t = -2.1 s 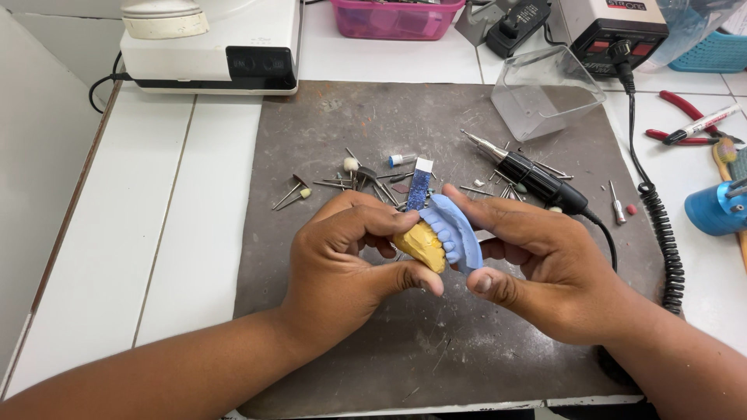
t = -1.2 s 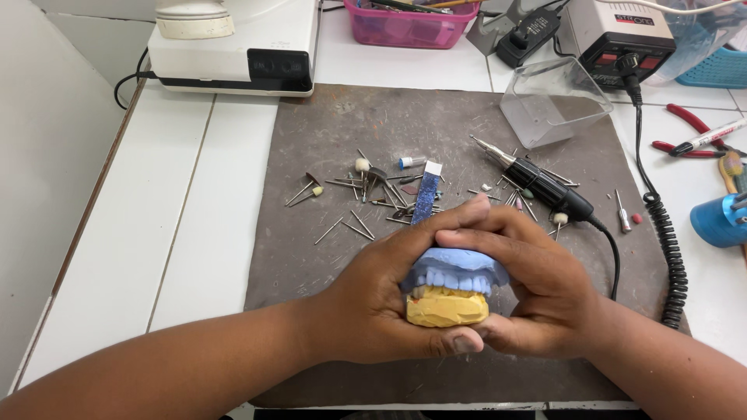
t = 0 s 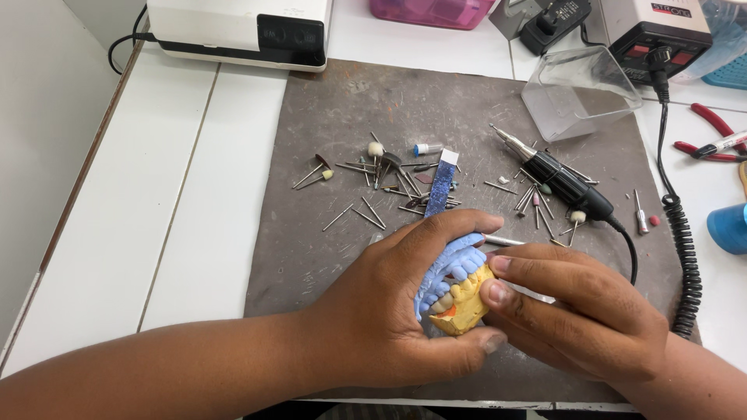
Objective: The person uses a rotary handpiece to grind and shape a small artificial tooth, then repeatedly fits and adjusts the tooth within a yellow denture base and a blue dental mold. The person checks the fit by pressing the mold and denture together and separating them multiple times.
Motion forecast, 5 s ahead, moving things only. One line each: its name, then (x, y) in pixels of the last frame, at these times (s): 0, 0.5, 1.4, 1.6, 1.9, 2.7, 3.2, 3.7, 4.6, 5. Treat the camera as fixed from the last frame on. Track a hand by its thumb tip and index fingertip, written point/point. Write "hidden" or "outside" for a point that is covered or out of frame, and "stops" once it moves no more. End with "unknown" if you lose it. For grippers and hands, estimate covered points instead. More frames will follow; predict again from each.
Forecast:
blue upper dental mold: (449, 268) (449, 267) (473, 278) (473, 280) (472, 283) (477, 286) (476, 286) (459, 294) (476, 300) (472, 297)
yellow lower denture model: (462, 303) (460, 303) (461, 316) (462, 317) (461, 318) (463, 324) (462, 323) (465, 330) (467, 324) (466, 322)
left hand: (493, 356)/(497, 220) (485, 347)/(489, 227) (475, 328)/(489, 236) (480, 330)/(487, 234) (489, 341)/(493, 237) (491, 345)/(490, 237) (491, 347)/(496, 239) (491, 384)/(503, 256) (489, 357)/(499, 281) (486, 356)/(501, 267)
right hand: (484, 316)/(492, 283) (487, 322)/(485, 285) (484, 317)/(489, 299) (480, 313)/(493, 300) (479, 317)/(496, 301) (479, 321)/(501, 308) (479, 319)/(496, 298) (485, 341)/(518, 255) (485, 324)/(523, 273) (484, 322)/(528, 278)

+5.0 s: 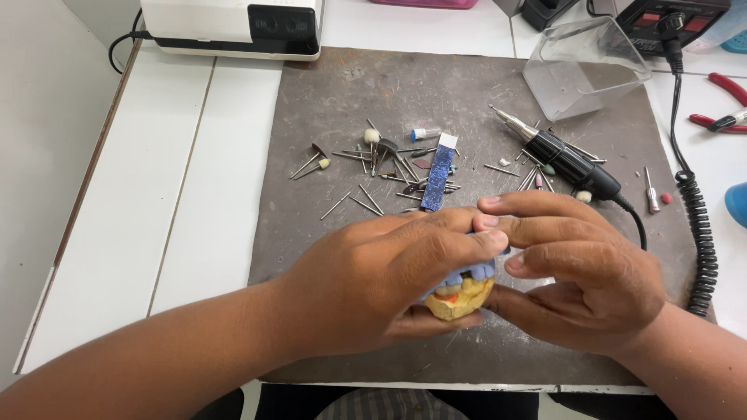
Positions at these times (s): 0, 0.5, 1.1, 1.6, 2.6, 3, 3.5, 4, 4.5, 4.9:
blue upper dental mold: (465, 275) (470, 174) (474, 137) (484, 170) (487, 161) (484, 176) (496, 182) (500, 189) (498, 195) (501, 199)
yellow lower denture model: (459, 300) (470, 199) (470, 164) (480, 192) (487, 193) (488, 206) (488, 201) (502, 207) (505, 211) (519, 207)
left hand: (479, 334)/(490, 244) (474, 221)/(487, 150) (474, 192)/(491, 114) (495, 209)/(504, 131) (498, 221)/(501, 134) (498, 229)/(506, 138) (480, 202)/(495, 139) (487, 224)/(508, 139) (493, 223)/(505, 141) (497, 212)/(511, 154)
right hand: (479, 301)/(520, 254) (477, 199)/(525, 160) (487, 174)/(505, 117) (493, 195)/(513, 140) (498, 218)/(509, 148) (493, 229)/(505, 155) (490, 215)/(497, 158) (514, 237)/(523, 157) (509, 241)/(518, 166) (502, 233)/(524, 165)

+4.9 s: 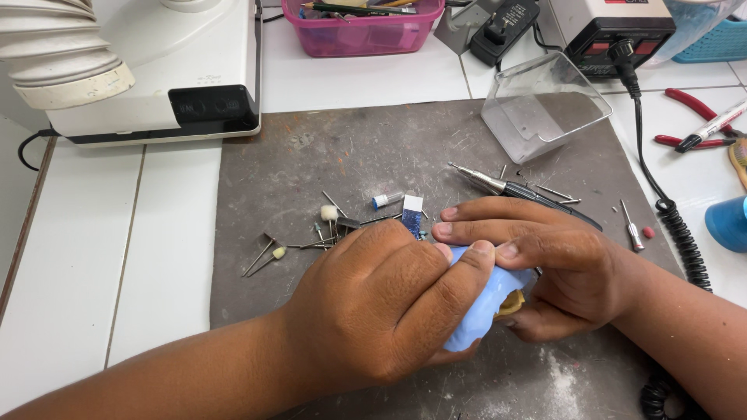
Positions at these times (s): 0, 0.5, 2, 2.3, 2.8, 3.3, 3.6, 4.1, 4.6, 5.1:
yellow lower denture model: (509, 304) (508, 318) (489, 318) (486, 319) (487, 320) (489, 327) (487, 335) (484, 341) (489, 343) (488, 349)
left hand: (484, 311)/(491, 253) (492, 324)/(492, 268) (495, 321)/(482, 260) (493, 330)/(489, 263) (491, 332)/(492, 265) (506, 358)/(484, 251) (493, 365)/(459, 264) (496, 368)/(449, 271) (502, 377)/(459, 276) (507, 378)/(461, 280)
right hand: (492, 320)/(508, 252) (482, 319)/(499, 265) (484, 317)/(498, 266) (485, 317)/(499, 271) (474, 319)/(504, 270) (521, 357)/(491, 253) (473, 336)/(469, 256) (498, 367)/(474, 261) (482, 357)/(473, 260) (473, 347)/(470, 266)

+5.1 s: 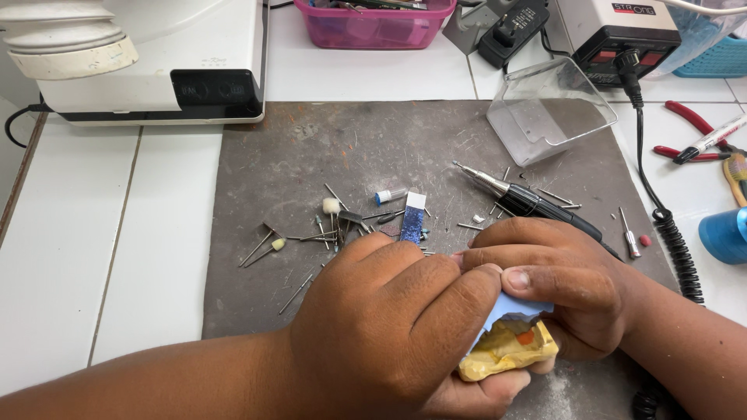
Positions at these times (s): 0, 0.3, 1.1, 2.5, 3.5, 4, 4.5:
blue upper dental mold: (508, 309) (518, 317) (510, 312) (480, 281) (409, 187) (407, 191) (411, 194)
yellow lower denture model: (509, 350) (518, 352) (503, 340) (508, 297) (493, 280) (497, 287) (499, 296)
left hand: (528, 381)/(486, 279) (529, 377)/(492, 291) (514, 352)/(510, 283) (491, 339)/(482, 251) (388, 198)/(427, 159) (393, 203)/(427, 165) (395, 207)/(430, 169)
right hand: (485, 347)/(495, 265) (488, 350)/(516, 280) (481, 341)/(506, 276) (488, 301)/(508, 261) (483, 306)/(525, 251) (483, 312)/(537, 272) (483, 317)/(543, 273)

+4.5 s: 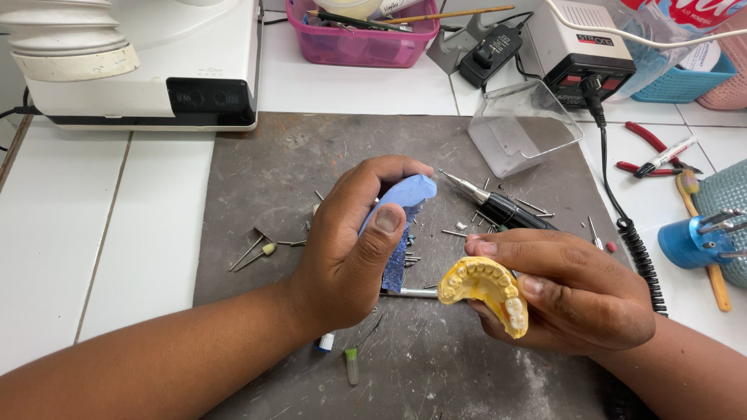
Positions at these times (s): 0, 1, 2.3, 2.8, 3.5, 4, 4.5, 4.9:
blue upper dental mold: (404, 197) (406, 205) (419, 211) (429, 229) (442, 252) (438, 262) (436, 266) (430, 268)
yellow lower denture model: (484, 292) (489, 286) (449, 254) (452, 259) (461, 278) (468, 285) (469, 284) (470, 277)
left hand: (391, 207)/(421, 175) (398, 219)/(423, 182) (399, 227)/(433, 189) (424, 253)/(450, 205) (444, 315)/(460, 220) (471, 337)/(465, 233) (469, 326)/(474, 238) (464, 330)/(466, 240)
right hand: (469, 313)/(523, 269) (473, 312)/(528, 278) (448, 275)/(481, 245) (450, 280)/(470, 243) (451, 287)/(479, 255) (455, 299)/(480, 250) (453, 307)/(478, 249) (452, 299)/(483, 250)

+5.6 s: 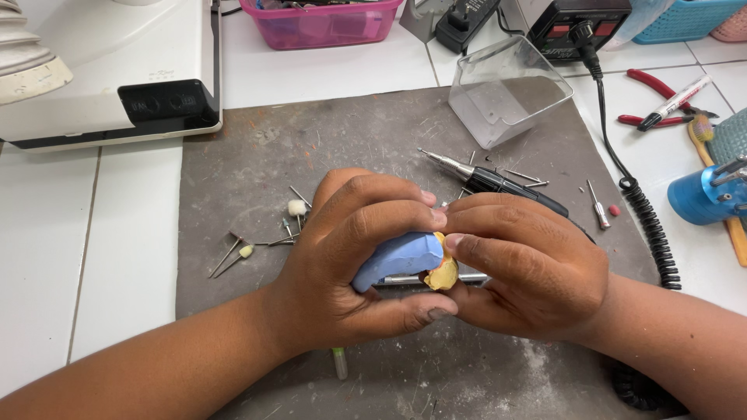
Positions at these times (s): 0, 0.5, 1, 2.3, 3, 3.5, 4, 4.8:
blue upper dental mold: (400, 257) (401, 290) (395, 319) (402, 337) (409, 318) (426, 293) (476, 245) (432, 258)
yellow lower denture model: (441, 268) (443, 309) (434, 329) (433, 339) (434, 319) (430, 321) (474, 286) (473, 256)
left hand: (445, 321)/(431, 225) (438, 360)/(434, 265) (448, 391)/(431, 301) (478, 372)/(465, 305) (482, 363)/(479, 247) (474, 363)/(446, 226) (466, 369)/(463, 214) (466, 337)/(455, 214)
right hand: (427, 293)/(450, 237) (435, 326)/(468, 286) (442, 337)/(451, 315) (451, 338)/(460, 320) (448, 334)/(457, 293) (435, 325)/(439, 270) (478, 317)/(510, 203) (491, 271)/(491, 230)

